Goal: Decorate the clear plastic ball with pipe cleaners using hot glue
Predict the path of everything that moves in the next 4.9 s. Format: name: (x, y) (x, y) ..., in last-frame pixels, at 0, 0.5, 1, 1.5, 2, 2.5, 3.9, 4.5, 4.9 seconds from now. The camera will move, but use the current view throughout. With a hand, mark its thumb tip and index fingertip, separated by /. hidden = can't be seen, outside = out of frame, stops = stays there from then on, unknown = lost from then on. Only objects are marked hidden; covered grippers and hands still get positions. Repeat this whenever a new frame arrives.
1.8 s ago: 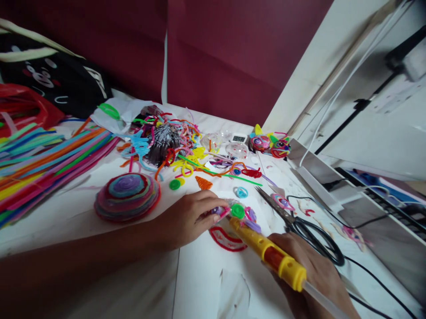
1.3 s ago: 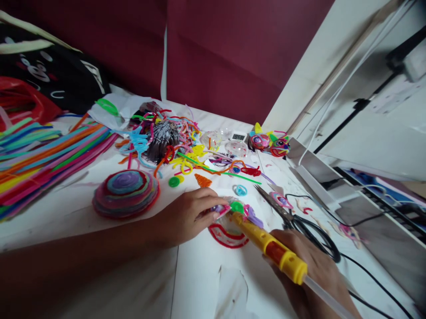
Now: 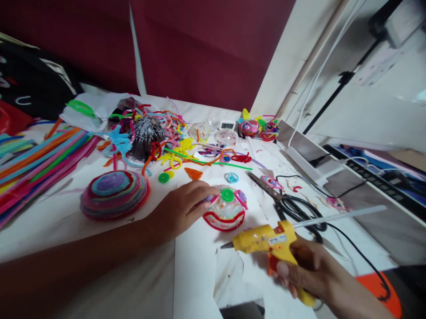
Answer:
yellow hot glue gun: (274, 245) (265, 249) stops
left hand: (207, 202)/(218, 197) (207, 202)/(219, 197) (207, 202)/(218, 198) (207, 202)/(220, 197) (205, 202)/(221, 197) (206, 203)/(221, 199) (208, 202)/(221, 198) (209, 202)/(226, 192) (207, 202)/(223, 193)
right hand: (276, 262)/(273, 268) (277, 235)/(266, 224) (231, 194)/(221, 193) (228, 194)/(220, 196) (229, 195)/(223, 197) (230, 194)/(225, 198) (225, 203)/(220, 190) (224, 205)/(222, 187) (237, 190)/(230, 190)

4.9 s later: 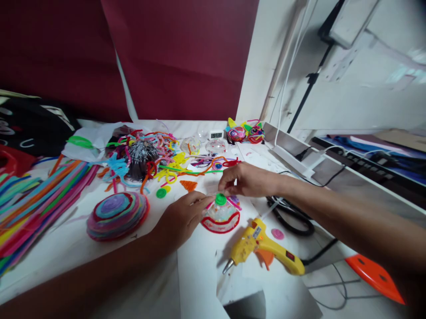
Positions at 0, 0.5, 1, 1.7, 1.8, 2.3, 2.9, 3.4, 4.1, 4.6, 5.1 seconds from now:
left hand: (202, 210)/(215, 199) (202, 209)/(217, 199) (204, 210)/(218, 200) (205, 211)/(220, 197) (204, 211)/(220, 197) (204, 210)/(220, 197) (205, 210)/(221, 198) (206, 211)/(219, 200) stops
right hand: (227, 194)/(221, 195) (225, 199)/(226, 207) (259, 208)/(244, 205) (286, 248)/(277, 238) (286, 247)/(278, 236) (291, 250)/(282, 239) (273, 231)/(260, 218) (223, 204)/(214, 200) (227, 202)/(216, 198) stops

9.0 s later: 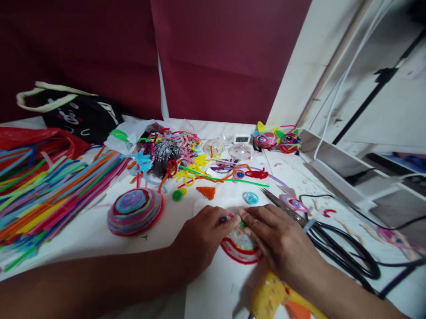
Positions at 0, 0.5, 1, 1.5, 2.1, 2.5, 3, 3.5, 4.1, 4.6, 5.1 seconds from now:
left hand: (229, 230)/(241, 219) (227, 229)/(242, 218) (225, 228)/(244, 220) (228, 229)/(241, 218) (227, 227)/(240, 220) (228, 227)/(241, 218) (228, 227)/(242, 218) (228, 229)/(242, 219) (227, 228)/(243, 219) (222, 228)/(241, 214) (223, 229)/(237, 209)
right hand: (247, 229)/(239, 219) (247, 228)/(239, 217) (246, 227)/(238, 216) (247, 227)/(236, 216) (247, 227)/(234, 215) (247, 227)/(234, 216) (248, 229)/(234, 216) (248, 228)/(233, 215) (246, 228)/(237, 217) (253, 229)/(240, 207) (264, 222)/(247, 199)

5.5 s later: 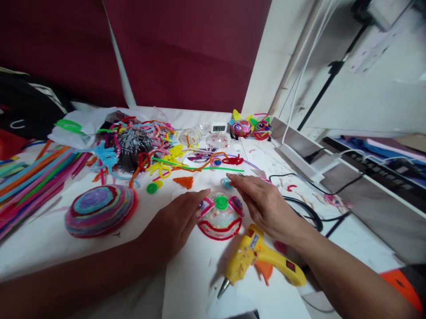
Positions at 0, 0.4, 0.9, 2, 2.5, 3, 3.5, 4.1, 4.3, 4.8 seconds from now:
left hand: (196, 213)/(210, 194) (194, 209)/(206, 190) (192, 204)/(203, 188) (188, 200)/(196, 187) (189, 199)/(196, 186) (186, 198)/(194, 187) (183, 199)/(193, 191) (185, 198)/(194, 191) stops
right hand: (244, 193)/(227, 178) (243, 193)/(226, 180) (242, 189)/(228, 180) (235, 154)/(236, 150) (235, 154)/(236, 150) (239, 145)/(239, 142) (264, 172)/(264, 168) (264, 181)/(265, 179) (262, 180)/(264, 179) (257, 173)/(260, 175)

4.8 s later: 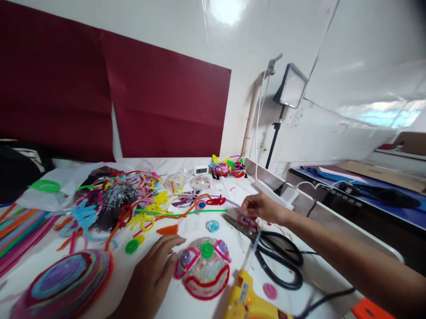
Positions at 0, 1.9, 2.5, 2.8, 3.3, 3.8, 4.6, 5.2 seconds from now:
left hand: (174, 255)/(183, 243) (176, 257)/(187, 246) (177, 256)/(189, 248) (177, 257)/(189, 248) (178, 257)/(190, 248) (178, 257)/(191, 249) (177, 259)/(190, 251) (168, 245)/(175, 236)

